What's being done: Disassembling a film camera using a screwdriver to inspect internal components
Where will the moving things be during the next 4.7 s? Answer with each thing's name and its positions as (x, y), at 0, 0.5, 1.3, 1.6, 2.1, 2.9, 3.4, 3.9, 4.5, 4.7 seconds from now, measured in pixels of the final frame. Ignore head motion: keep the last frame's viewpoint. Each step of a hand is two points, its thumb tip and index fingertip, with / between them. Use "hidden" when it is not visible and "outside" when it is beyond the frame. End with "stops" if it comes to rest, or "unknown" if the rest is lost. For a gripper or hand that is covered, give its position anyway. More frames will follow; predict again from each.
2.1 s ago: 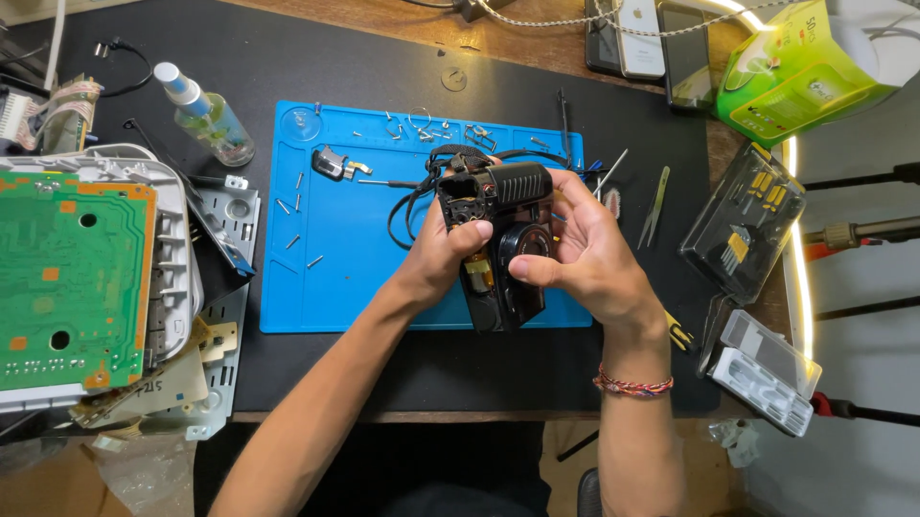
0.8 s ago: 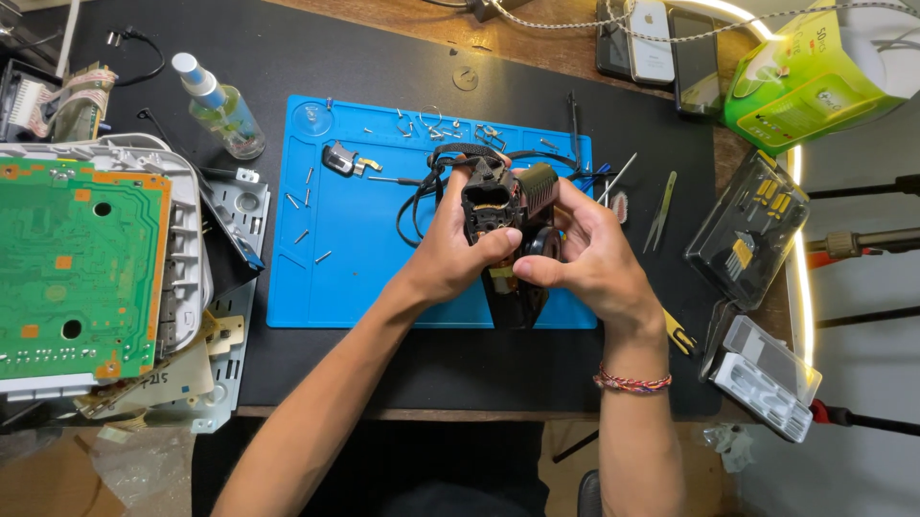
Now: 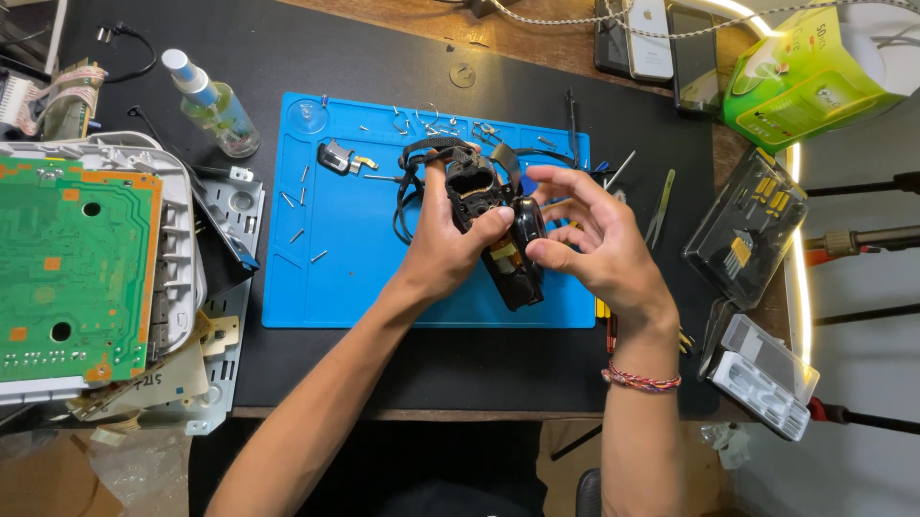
left hand: (512, 211)/(477, 153) (507, 215)/(483, 160) (511, 213)/(485, 159) (514, 218)/(475, 161) (500, 201)/(465, 149) (496, 200)/(460, 142) (500, 205)/(457, 147) (507, 218)/(458, 145) (521, 219)/(476, 147) (522, 221)/(484, 148)
right hand: (528, 250)/(535, 178) (526, 257)/(532, 209) (529, 255)/(531, 209) (534, 236)/(530, 205) (527, 217)/(523, 199) (524, 227)/(522, 199) (526, 230)/(527, 200) (544, 193)/(525, 218) (546, 193)/(533, 202) (540, 198)/(527, 202)

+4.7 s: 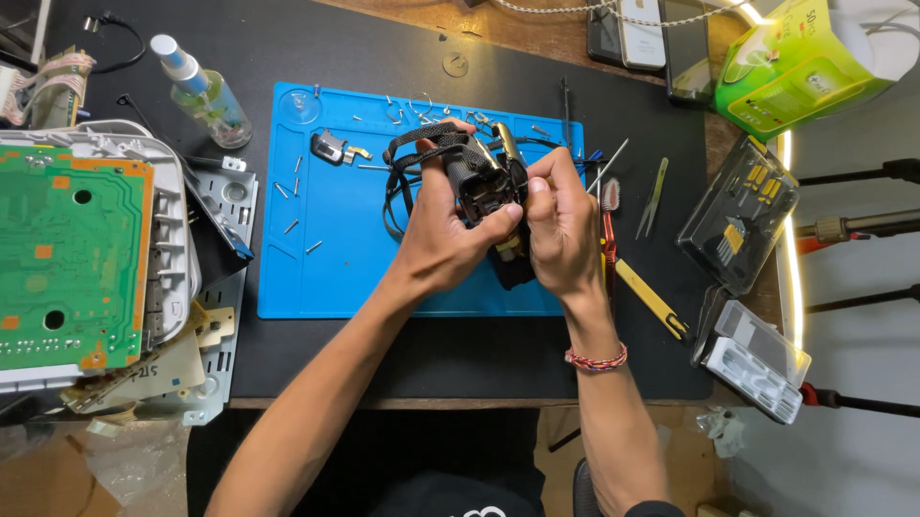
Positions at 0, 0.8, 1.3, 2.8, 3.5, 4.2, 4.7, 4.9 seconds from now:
black film camera with strap: (493, 210) (496, 214) (490, 207) (490, 188) (485, 188) (498, 191) (508, 201) (510, 200)
left hand: (517, 206)/(478, 134) (516, 194)/(478, 136) (503, 182)/(465, 137) (499, 173)/(457, 129) (502, 175)/(484, 149) (490, 197)/(467, 100) (489, 208)/(482, 114) (496, 210)/(483, 122)
right hand: (535, 183)/(522, 189) (534, 183)/(525, 195) (518, 252)/(516, 168) (506, 237)/(530, 157) (532, 184)/(493, 158) (510, 215)/(524, 134) (536, 215)/(554, 130) (512, 238)/(530, 146)

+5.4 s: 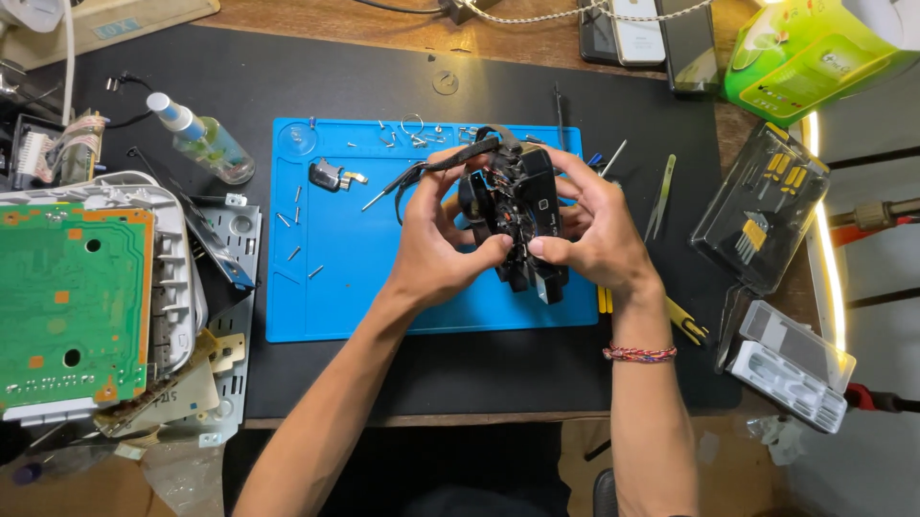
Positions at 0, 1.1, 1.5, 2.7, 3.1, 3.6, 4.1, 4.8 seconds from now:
left hand: (506, 243)/(481, 158) (525, 242)/(482, 170) (539, 259)/(492, 180) (502, 247)/(481, 172) (523, 249)/(484, 165) (539, 245)/(492, 169) (544, 251)/(497, 175) (535, 264)/(509, 190)
right hand: (531, 243)/(529, 153) (518, 232)/(505, 134) (524, 198)/(515, 130) (517, 196)/(512, 128) (509, 192)/(509, 126) (509, 189)/(510, 127) (521, 198)/(529, 120) (519, 216)/(526, 128)

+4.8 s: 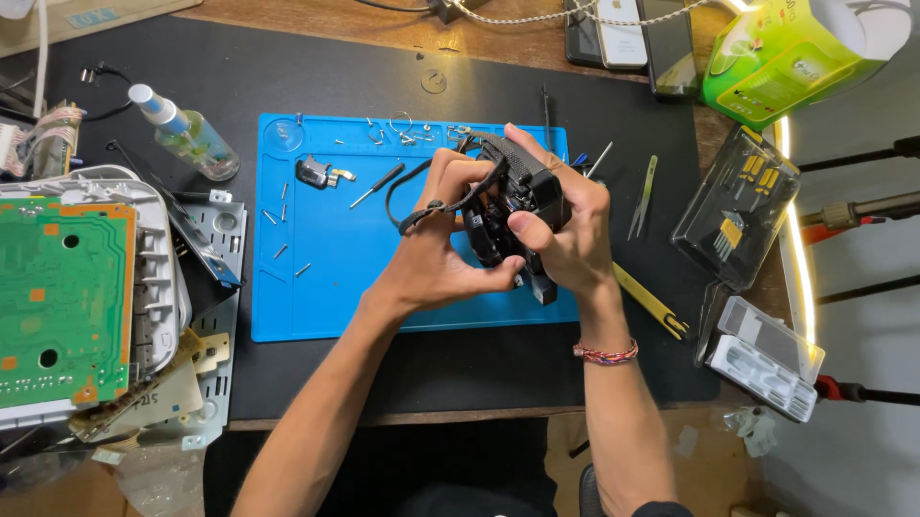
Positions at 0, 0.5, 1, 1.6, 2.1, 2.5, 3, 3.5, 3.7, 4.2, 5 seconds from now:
black film camera with strap: (513, 210) (535, 204) (545, 200) (553, 198) (553, 194) (580, 187) (562, 194) (557, 197) (555, 197) (549, 195) (533, 191)
left hand: (525, 259)/(499, 186) (538, 265)/(513, 166) (537, 278)/(500, 191) (522, 266)/(515, 193) (542, 260)/(513, 180) (549, 268)/(527, 170) (533, 240)/(510, 171) (524, 226)/(502, 170) (522, 223)/(498, 170) (511, 219)/(489, 167) (505, 213)/(476, 162)
right hand: (509, 212)/(515, 126) (535, 232)/(553, 124) (568, 226)/(575, 114) (563, 193)/(567, 108) (581, 154)/(557, 111) (604, 149)/(559, 129) (575, 160)/(538, 149) (570, 184)/(541, 176) (576, 181)/(541, 177) (600, 173)/(545, 171) (548, 177)/(517, 165)

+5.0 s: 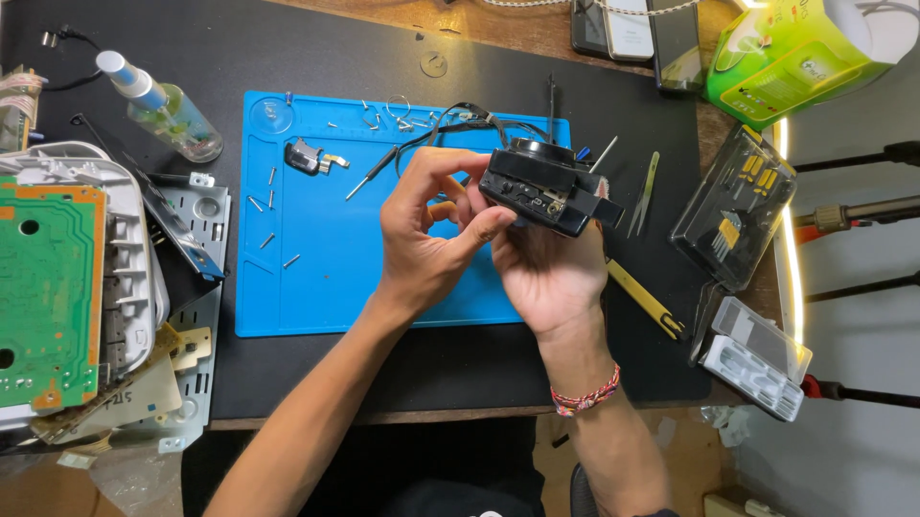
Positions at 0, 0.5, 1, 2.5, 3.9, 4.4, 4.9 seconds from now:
black film camera with strap: (543, 187) (522, 198) (517, 196) (567, 185) (496, 189) (511, 197) (483, 155)
left hand: (514, 209)/(485, 153) (506, 228)/(469, 154) (489, 220)/(464, 176) (528, 236)/(454, 126) (515, 239)/(451, 104) (532, 250)/(479, 119) (494, 196)/(421, 110)
right hand: (558, 172)/(526, 157) (596, 162)/(538, 152) (595, 138)/(530, 128) (564, 179)/(511, 161) (603, 181)/(557, 146) (546, 221)/(541, 159) (486, 184)/(484, 137)

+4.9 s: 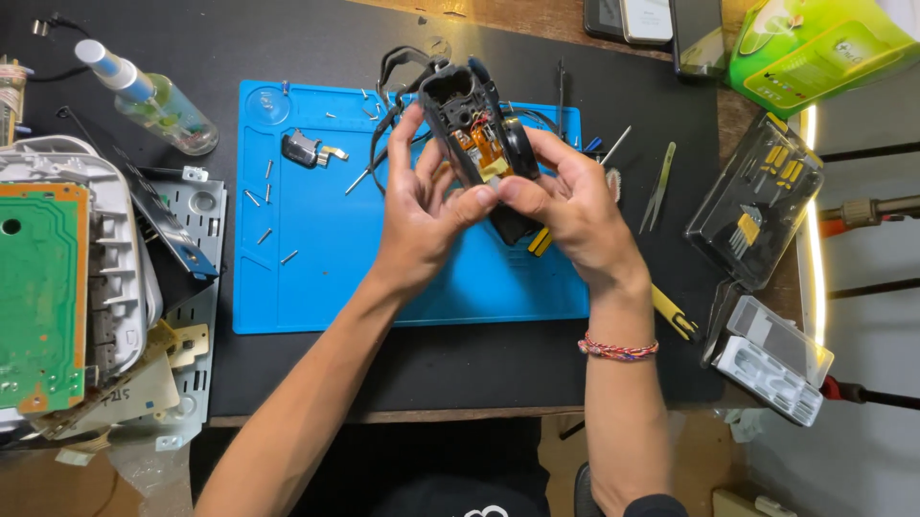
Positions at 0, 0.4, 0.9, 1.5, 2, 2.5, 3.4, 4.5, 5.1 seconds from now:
black film camera with strap: (486, 151) (459, 159) (469, 159) (471, 166) (478, 183) (483, 183) (483, 186) (466, 180) (465, 183)
left hand: (497, 194)/(423, 102) (480, 168)/(433, 84) (476, 159)/(428, 86) (480, 170)/(428, 88) (490, 188)/(448, 102) (483, 183)/(442, 99) (492, 182)/(445, 106) (468, 164)/(435, 109) (468, 172)/(435, 113)
right hand: (488, 182)/(487, 131) (456, 200)/(477, 122) (469, 194)/(476, 129) (479, 206)/(472, 140) (503, 179)/(480, 149) (509, 171)/(493, 157) (510, 177)/(490, 168) (479, 211)/(474, 140) (477, 220)/(468, 145)

